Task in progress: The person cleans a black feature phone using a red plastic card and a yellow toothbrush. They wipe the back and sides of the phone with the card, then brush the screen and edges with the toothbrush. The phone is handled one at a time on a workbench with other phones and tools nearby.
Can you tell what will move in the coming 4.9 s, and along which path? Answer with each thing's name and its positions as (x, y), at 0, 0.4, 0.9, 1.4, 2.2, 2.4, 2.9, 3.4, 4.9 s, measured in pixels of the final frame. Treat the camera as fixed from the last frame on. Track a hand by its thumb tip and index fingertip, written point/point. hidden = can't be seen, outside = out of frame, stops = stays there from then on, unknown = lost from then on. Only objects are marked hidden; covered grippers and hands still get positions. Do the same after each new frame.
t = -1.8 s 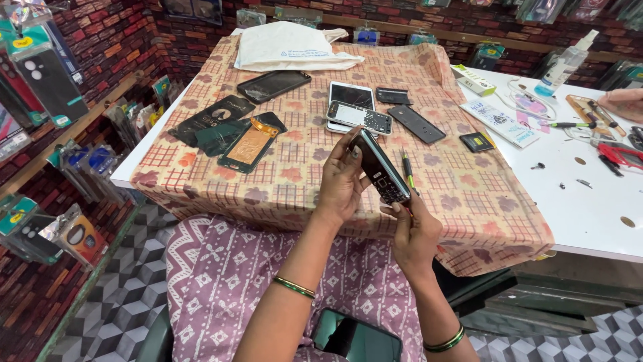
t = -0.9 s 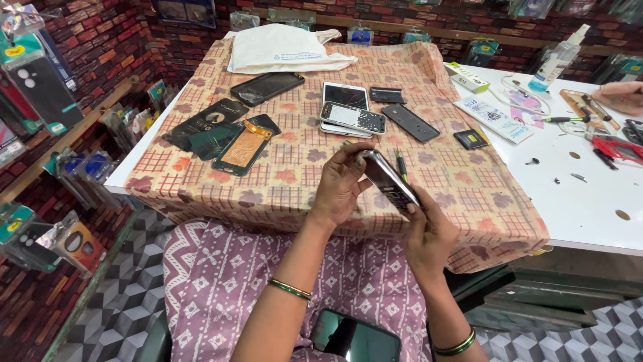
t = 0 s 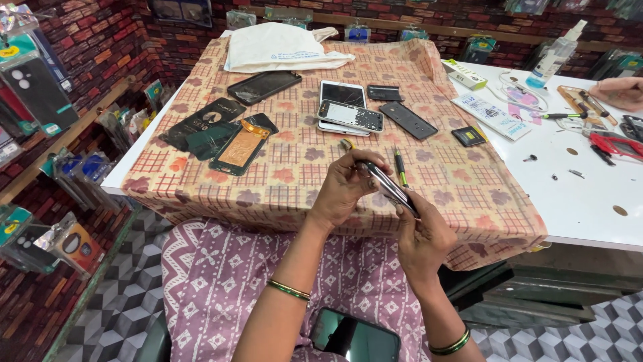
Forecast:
left hand: (380, 186)/(378, 165) (384, 191)/(379, 173) (389, 191)/(389, 175) (379, 184)/(385, 171) (364, 174)/(374, 166) (358, 173)/(369, 164) (352, 165)/(365, 157) (370, 178)/(380, 145) (354, 167)/(365, 161)
right hand: (403, 205)/(411, 189) (401, 203)/(411, 187) (404, 201)/(413, 188) (406, 201)/(412, 186) (404, 204)/(412, 191) (401, 206)/(412, 188) (418, 206)/(416, 189) (433, 196)/(415, 188) (412, 204)/(421, 196)

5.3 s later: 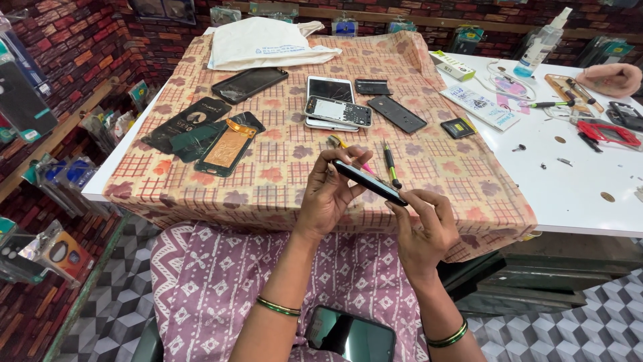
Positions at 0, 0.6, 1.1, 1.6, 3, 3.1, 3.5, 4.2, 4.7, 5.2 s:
black feature phone: (370, 182) (377, 191) (377, 194) (375, 192) (358, 186) (358, 186) (365, 190) (345, 167) (336, 173) (332, 173)
left hand: (337, 167)/(347, 161) (352, 174)/(363, 170) (351, 176)/(362, 174) (349, 176)/(360, 172) (333, 165)/(342, 156) (333, 165)/(343, 156) (334, 164)/(350, 158) (328, 166)/(341, 154) (336, 177)/(341, 168) (334, 175)/(337, 169)
right hand: (391, 202)/(404, 192) (385, 203)/(396, 192) (386, 204)/(394, 195) (387, 205)/(399, 196) (388, 208)/(400, 198) (387, 208)/(400, 200) (384, 205)/(398, 197) (355, 174)/(363, 164) (347, 178)/(355, 165) (347, 177)/(350, 168)

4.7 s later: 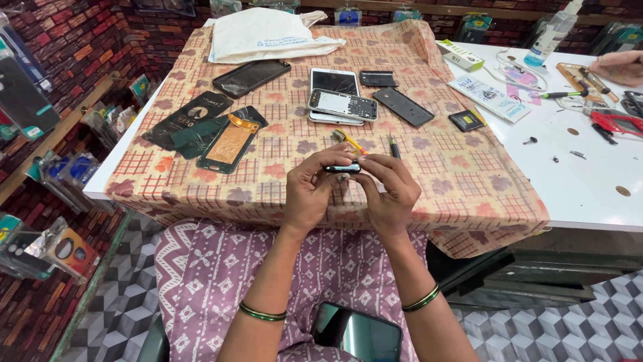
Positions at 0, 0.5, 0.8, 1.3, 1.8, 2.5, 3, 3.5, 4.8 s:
black feature phone: (343, 168) (339, 168) (338, 167) (341, 163) (338, 165) (333, 164) (329, 157) (330, 161) (335, 162)
left hand: (343, 173)/(349, 163) (341, 171)/(344, 164) (339, 169)/(341, 162) (317, 162)/(318, 150) (305, 160)/(307, 149) (297, 156)/(302, 148) (322, 169)/(311, 146) (339, 177)/(308, 146) (218, 241)/(195, 242)
right hand: (355, 173)/(363, 160) (354, 173)/(357, 163) (352, 170)/(355, 160) (350, 170)/(362, 159) (347, 173)/(362, 160) (353, 175)/(368, 163) (357, 169)/(370, 150) (367, 161)/(364, 154) (358, 161)/(357, 153)

